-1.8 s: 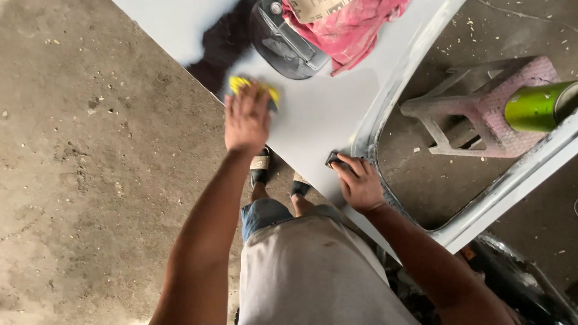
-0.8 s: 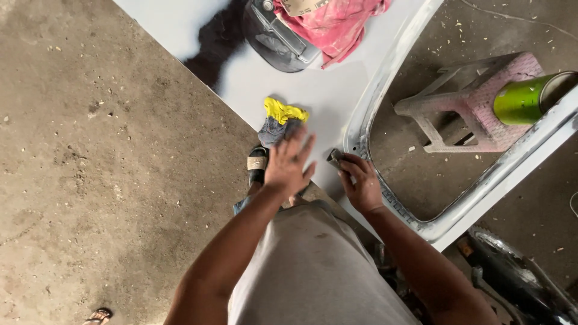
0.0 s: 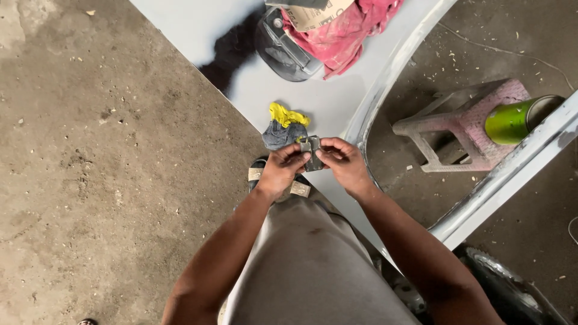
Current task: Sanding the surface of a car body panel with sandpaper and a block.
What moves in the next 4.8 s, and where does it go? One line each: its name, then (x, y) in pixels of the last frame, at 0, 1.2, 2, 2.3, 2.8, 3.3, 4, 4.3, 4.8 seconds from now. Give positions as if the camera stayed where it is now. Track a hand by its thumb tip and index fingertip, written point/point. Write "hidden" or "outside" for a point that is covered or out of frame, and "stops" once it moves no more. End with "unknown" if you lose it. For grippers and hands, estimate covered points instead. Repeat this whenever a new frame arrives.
yellow and gray rag: (285, 125) (312, 125) (320, 108) (329, 126) (330, 107) (342, 154) (343, 154) (341, 153) (331, 161)
small dark sandpaper block: (312, 153) (266, 117) (315, 169) (284, 120) (296, 141) (323, 184) (286, 139) (331, 192) (283, 144)
left hand: (307, 157)/(308, 155) (262, 137)/(265, 122) (313, 184)/(315, 175) (288, 139)/(285, 128) (296, 158)/(295, 150) (321, 201)/(322, 186) (286, 157)/(289, 146) (330, 212)/(331, 199) (284, 161)/(283, 148)
right hand: (319, 153)/(318, 145) (312, 147)/(311, 134) (308, 124)/(313, 109) (318, 145)/(319, 130) (317, 128)/(318, 105) (335, 174)/(333, 154) (335, 173)/(334, 155) (334, 171)/(333, 154) (323, 182)/(320, 161)

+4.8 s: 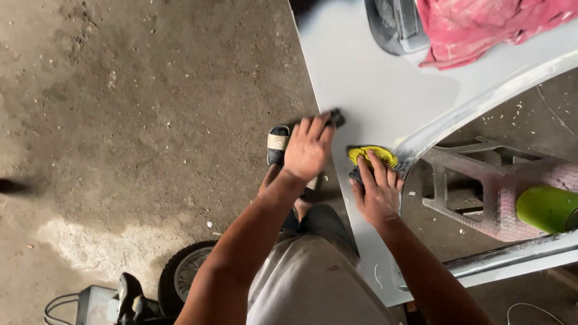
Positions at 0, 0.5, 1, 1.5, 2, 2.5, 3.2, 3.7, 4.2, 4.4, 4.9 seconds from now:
yellow and gray rag: (370, 162) (365, 27) (380, 100) (379, 103) (379, 104) (380, 102) (375, 152) (373, 187) stops
small dark sandpaper block: (334, 119) (305, 20) (326, 63) (328, 118) (332, 121) (338, 87) (342, 143) (376, 106) (376, 101) (354, 153) (349, 161)
left hand: (324, 138)/(331, 124) (295, 40)/(302, 26) (315, 75)/(323, 58) (313, 130)/(323, 123) (313, 132)/(325, 125) (310, 106)/(344, 97) (331, 150)/(335, 141) (365, 120)/(373, 102) (356, 117)/(369, 107) (327, 163)/(355, 157) (329, 171)/(351, 162)
right hand: (352, 181)/(361, 158) (341, 54)/(355, 23) (355, 114)/(373, 92) (355, 120)/(374, 95) (356, 119)/(374, 95) (355, 116)/(373, 93) (354, 171)/(368, 147) (353, 207)/(368, 183) stops

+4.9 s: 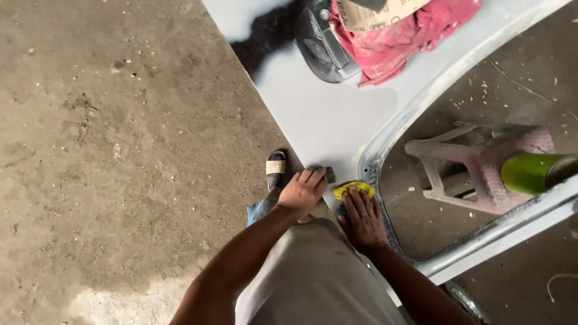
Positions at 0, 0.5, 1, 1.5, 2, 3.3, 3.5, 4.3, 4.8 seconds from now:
yellow and gray rag: (353, 195) (325, 132) (274, 34) (291, 94) (264, 42) outside outside outside outside
small dark sandpaper block: (325, 175) (288, 121) (240, 35) (255, 71) (240, 62) outside outside outside outside
left hand: (310, 188)/(326, 176) (279, 138)/(284, 124) (238, 52)/(240, 38) (249, 100)/(264, 74) (240, 75)/(242, 62) outside outside outside outside
right hand: (341, 218)/(346, 194) (315, 157)/(316, 131) (263, 62)/(266, 29) (276, 116)/(283, 90) (254, 73)/(255, 41) outside outside outside outside

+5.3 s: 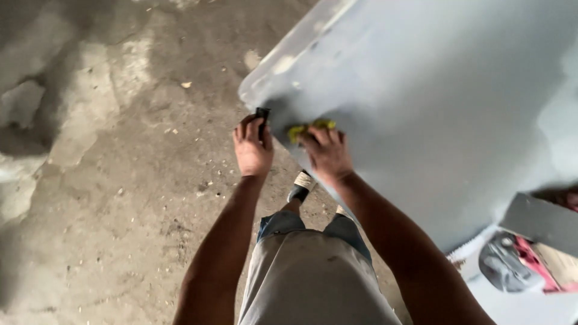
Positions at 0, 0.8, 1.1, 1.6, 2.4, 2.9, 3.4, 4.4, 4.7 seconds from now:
yellow and gray rag: (311, 135) (303, 146) (394, 212) outside outside outside outside outside outside
small dark sandpaper block: (262, 118) (275, 116) (322, 144) (445, 286) outside outside outside outside outside
left hand: (266, 127)/(261, 120) (276, 127)/(273, 119) (320, 157)/(320, 148) (434, 293)/(441, 287) outside outside outside outside outside
right hand: (307, 149)/(299, 136) (292, 171)/(292, 145) (369, 230)/(383, 206) outside/(478, 319) outside outside outside outside outside

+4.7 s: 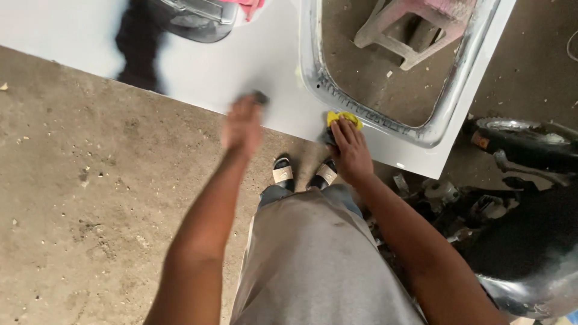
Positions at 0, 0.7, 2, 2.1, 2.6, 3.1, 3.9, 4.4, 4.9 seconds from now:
yellow and gray rag: (341, 125) (341, 128) (327, 115) (328, 114) (324, 115) (225, 79) (305, 105) (241, 103) (401, 143)
small dark sandpaper block: (258, 99) (216, 86) (275, 53) (310, 72) (240, 81) (152, 70) (191, 80) (215, 92) (237, 104)
left hand: (255, 110)/(255, 102) (221, 99)/(218, 90) (272, 69)/(271, 59) (296, 89)/(306, 72) (235, 101)/(233, 91) (152, 84)/(149, 76) (178, 91)/(180, 80) (215, 110)/(213, 99) (244, 116)/(240, 110)
right hand: (328, 148)/(334, 121) (328, 152)/(334, 122) (330, 142)/(319, 117) (329, 142)/(319, 117) (327, 143)/(317, 117) (224, 111)/(215, 79) (283, 114)/(305, 95) (246, 131)/(236, 103) (386, 161)/(397, 138)

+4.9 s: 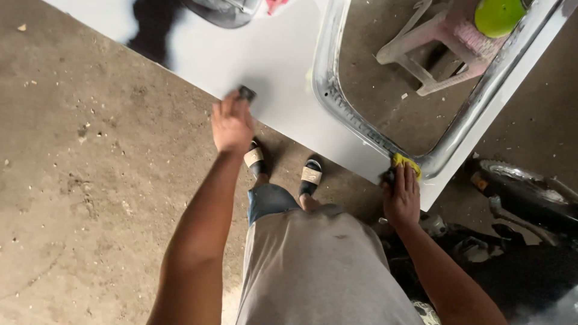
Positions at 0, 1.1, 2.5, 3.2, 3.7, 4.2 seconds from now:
yellow and gray rag: (401, 169) (402, 169) (191, 32) (273, 99) (326, 115) (313, 109)
small dark sandpaper block: (245, 95) (343, 157) (147, 30) (211, 31) (218, 32) (217, 32)
left hand: (249, 108)/(247, 102) (329, 170)/(338, 156) (149, 44)/(145, 36) (206, 44)/(207, 36) (213, 45)/(214, 36) (211, 46)/(213, 36)
right hand: (382, 184)/(398, 163) (386, 183)/(403, 164) (175, 59)/(181, 25) (261, 116)/(268, 95) (304, 114)/(329, 106) (290, 124)/(309, 103)

